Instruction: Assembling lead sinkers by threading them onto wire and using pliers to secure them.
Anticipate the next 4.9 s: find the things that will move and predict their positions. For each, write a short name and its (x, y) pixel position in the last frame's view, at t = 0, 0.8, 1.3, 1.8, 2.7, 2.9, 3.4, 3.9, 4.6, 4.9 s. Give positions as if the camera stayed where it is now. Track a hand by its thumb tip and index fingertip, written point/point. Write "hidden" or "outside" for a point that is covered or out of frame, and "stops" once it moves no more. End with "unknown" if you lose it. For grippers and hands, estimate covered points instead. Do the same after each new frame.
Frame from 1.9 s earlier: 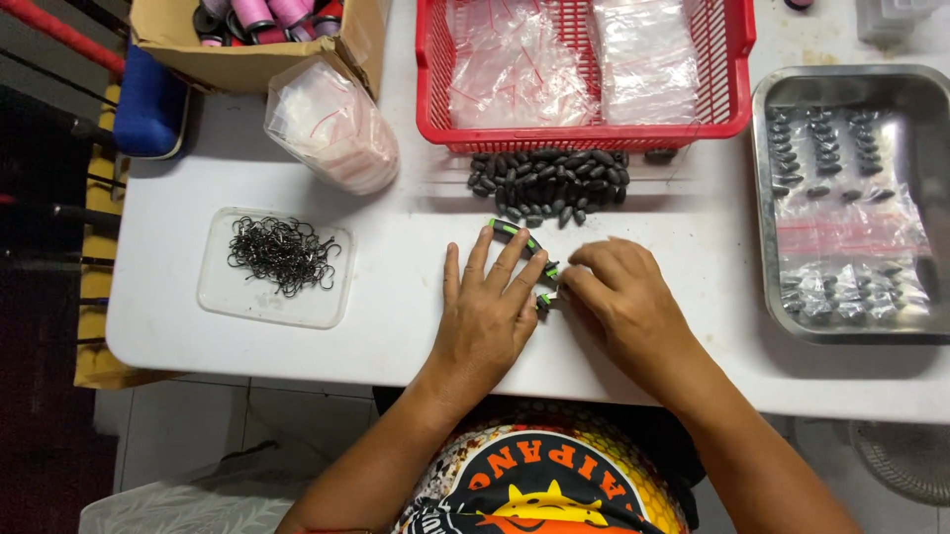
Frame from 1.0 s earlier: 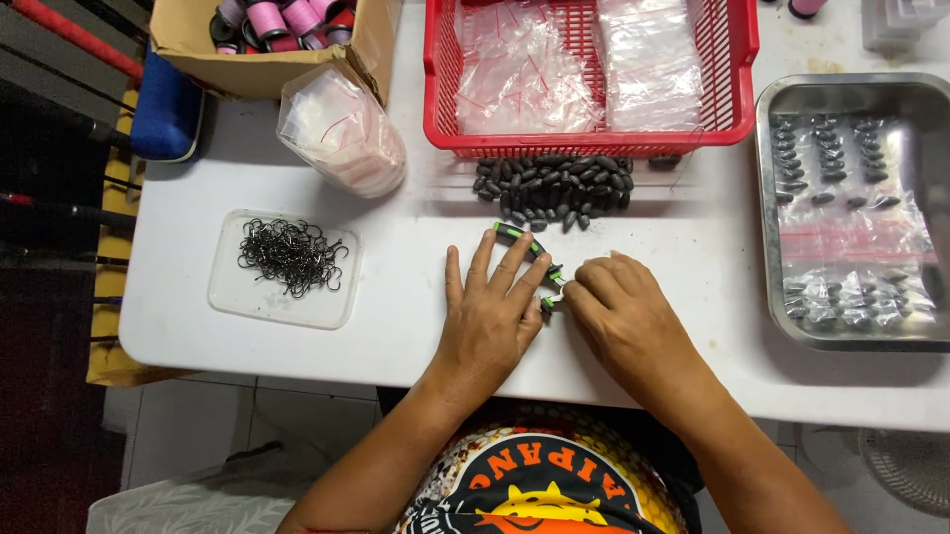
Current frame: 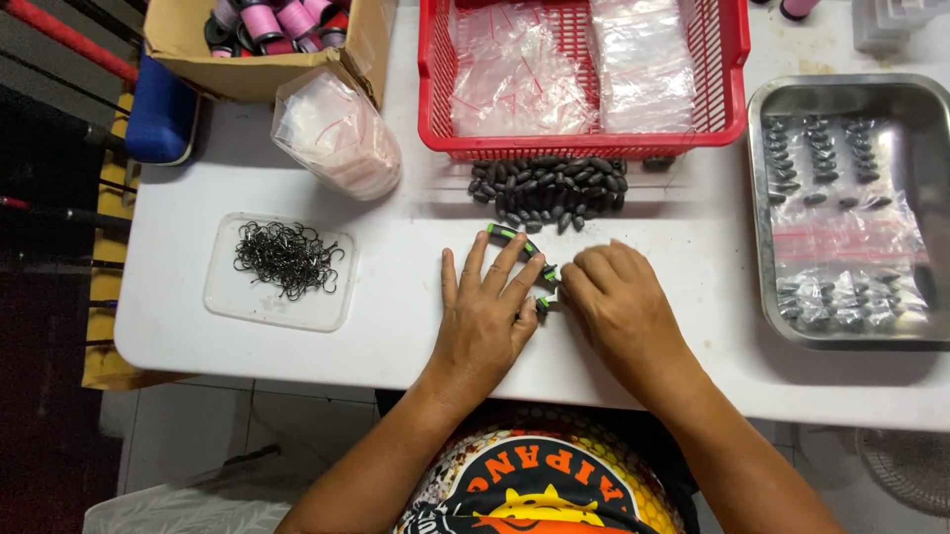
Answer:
left hand: (529, 301)/(541, 257) (529, 297)/(541, 254) (530, 295)/(540, 253) (528, 294)/(541, 252) (527, 297)/(540, 252) (527, 297)/(540, 252) (529, 298)/(541, 253) (575, 311)/(595, 266) (598, 319)/(621, 266) (592, 322)/(605, 275)
right hand: (563, 286)/(567, 280) (566, 298)/(564, 287) (567, 297)/(564, 288) (568, 300)/(564, 291) (560, 285)/(555, 276) (567, 298)/(560, 291) (570, 295)/(565, 290) (628, 271)/(611, 268) (622, 274)/(604, 274) (624, 272)/(603, 268)

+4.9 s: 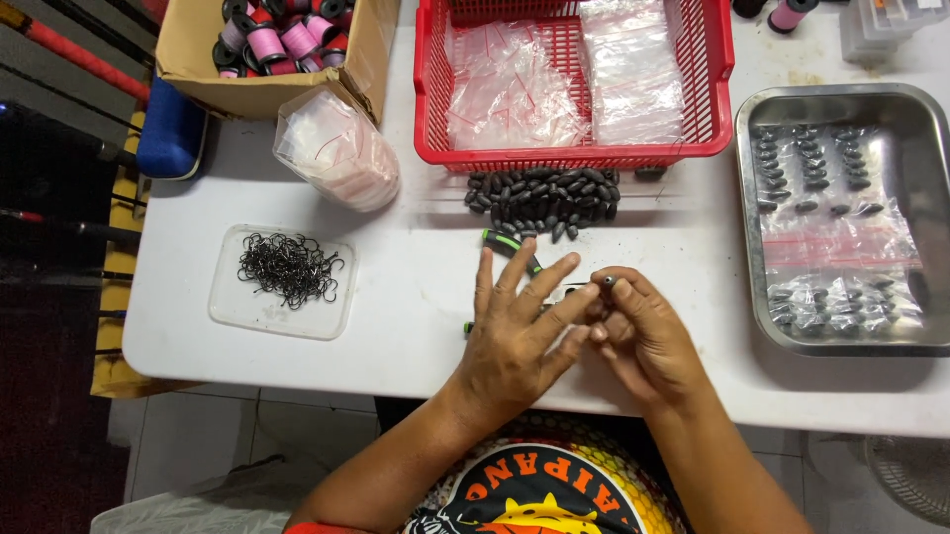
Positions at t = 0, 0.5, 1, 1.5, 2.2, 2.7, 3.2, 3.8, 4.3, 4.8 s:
small oval lead sinker: (609, 280) hidden hidden hidden hidden hidden (627, 285) (617, 287) (611, 286) (606, 286)
left hand: (586, 330)/(598, 283) (553, 318)/(532, 263) (553, 318)/(532, 261) (551, 316)/(533, 262) (553, 316)/(532, 262) (552, 317)/(531, 260) (552, 315)/(531, 262) (595, 332)/(586, 277) (613, 333)/(619, 277) (566, 314)/(566, 270)
right hand: (619, 281)/(598, 277) (566, 293)/(565, 282) (567, 296)/(560, 292) (569, 298)/(559, 293) (568, 299)/(559, 291) (562, 294)/(557, 288) (625, 291)/(629, 278) (628, 281)/(611, 284) (623, 280)/(602, 282) (606, 294)/(603, 277)

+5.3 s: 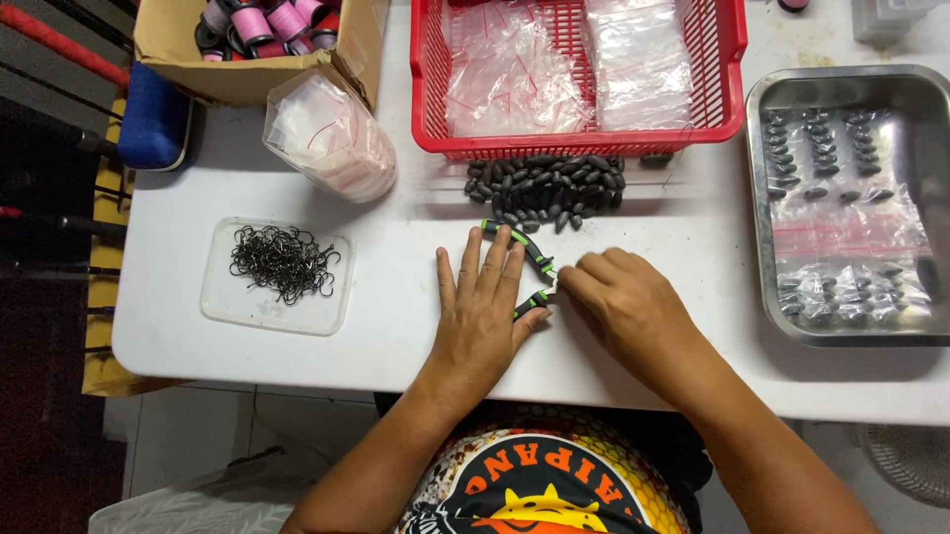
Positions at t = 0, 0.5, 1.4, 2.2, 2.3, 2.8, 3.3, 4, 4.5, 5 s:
small oval lead sinker: hidden hidden (606, 265) (640, 250) (639, 252) hidden hidden hidden (667, 191) (635, 187)
left hand: (551, 311)/(521, 248) (549, 312)/(524, 247) (550, 312)/(522, 247) (642, 337)/(642, 261) (644, 340)/(641, 264) (535, 294)/(522, 246) (532, 293)/(520, 251) (533, 292)/(521, 248) (548, 269)/(527, 222) (618, 225)/(623, 186)
right hand: (569, 283)/(563, 282) (566, 280)/(568, 287) (607, 272)/(602, 261) (651, 244)/(628, 248) (652, 247)/(628, 253) (570, 287)/(565, 280) (563, 275)/(561, 271) (568, 277)/(563, 278) (650, 203)/(655, 176) (622, 194)/(628, 173)

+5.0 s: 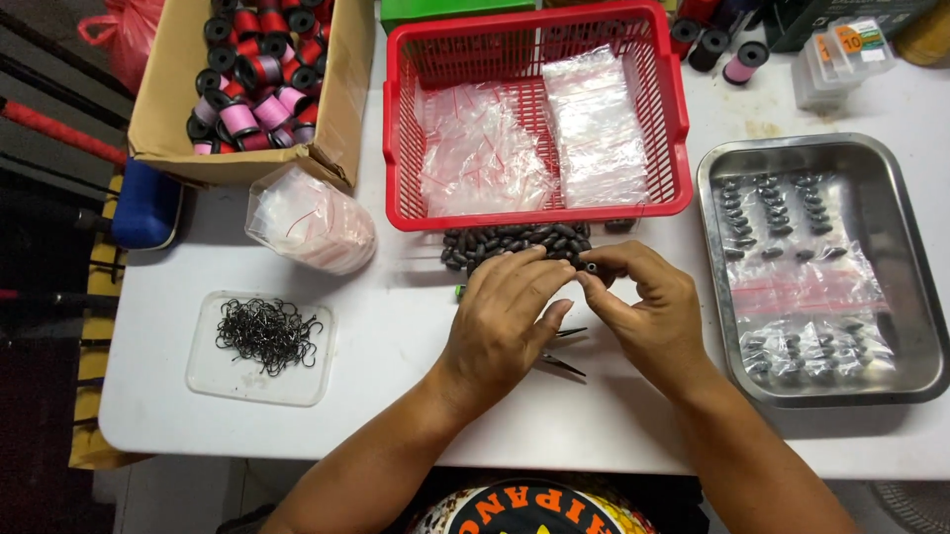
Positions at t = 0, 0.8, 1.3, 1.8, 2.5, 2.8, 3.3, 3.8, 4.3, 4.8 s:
left hand: (575, 305)/(577, 269) (576, 310)/(584, 269) (575, 310)/(577, 264) (544, 306)/(546, 270) (513, 359)/(503, 311) stops
right hand: (579, 273)/(582, 254) (577, 279)/(585, 273) (585, 279)/(575, 263) (597, 274)/(594, 256) (540, 358)/(533, 354) (528, 347)/(526, 345) (535, 358)/(535, 355) (536, 351)/(533, 349) (526, 340)/(526, 335) (526, 347)/(527, 340)

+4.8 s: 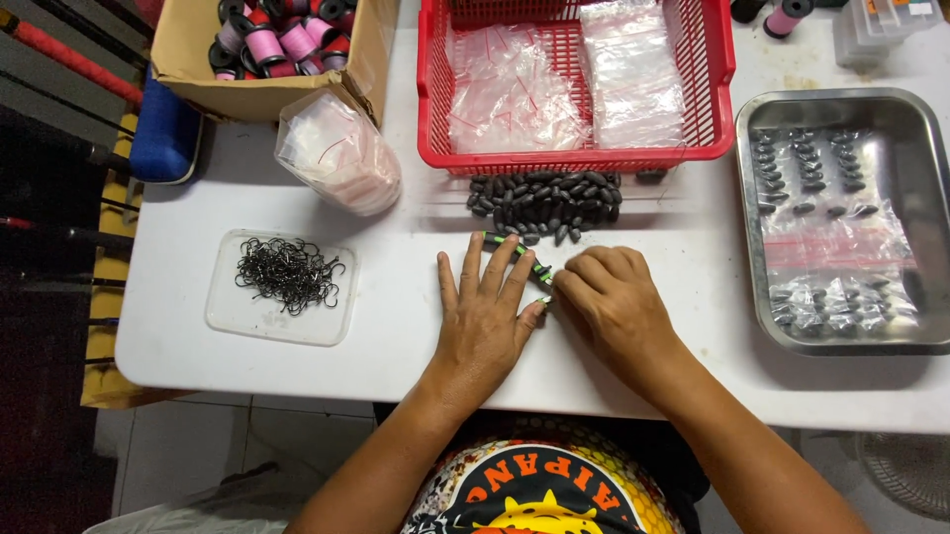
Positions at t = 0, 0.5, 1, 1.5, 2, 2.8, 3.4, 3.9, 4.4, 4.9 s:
small oval lead sinker: hidden hidden (620, 279) (626, 276) (615, 280) (609, 270) (674, 170) (650, 160) (654, 162) (614, 191)
left hand: (543, 303)/(532, 252) (543, 303)/(532, 254) (611, 328)/(607, 268) (617, 334)/(624, 277) (608, 325)/(602, 265) (595, 275)/(593, 227) (573, 271)/(575, 238) (569, 268)/(573, 239) (572, 270)/(576, 242) (606, 237)/(601, 193)
right hand: (556, 288)/(556, 283) (570, 308)/(565, 301) (623, 287)/(616, 270) (631, 281)/(620, 272) (622, 285)/(616, 270) (605, 275)/(608, 260) (670, 170)/(688, 159) (642, 159)/(666, 161) (649, 160)/(670, 159) (621, 198)/(618, 188)

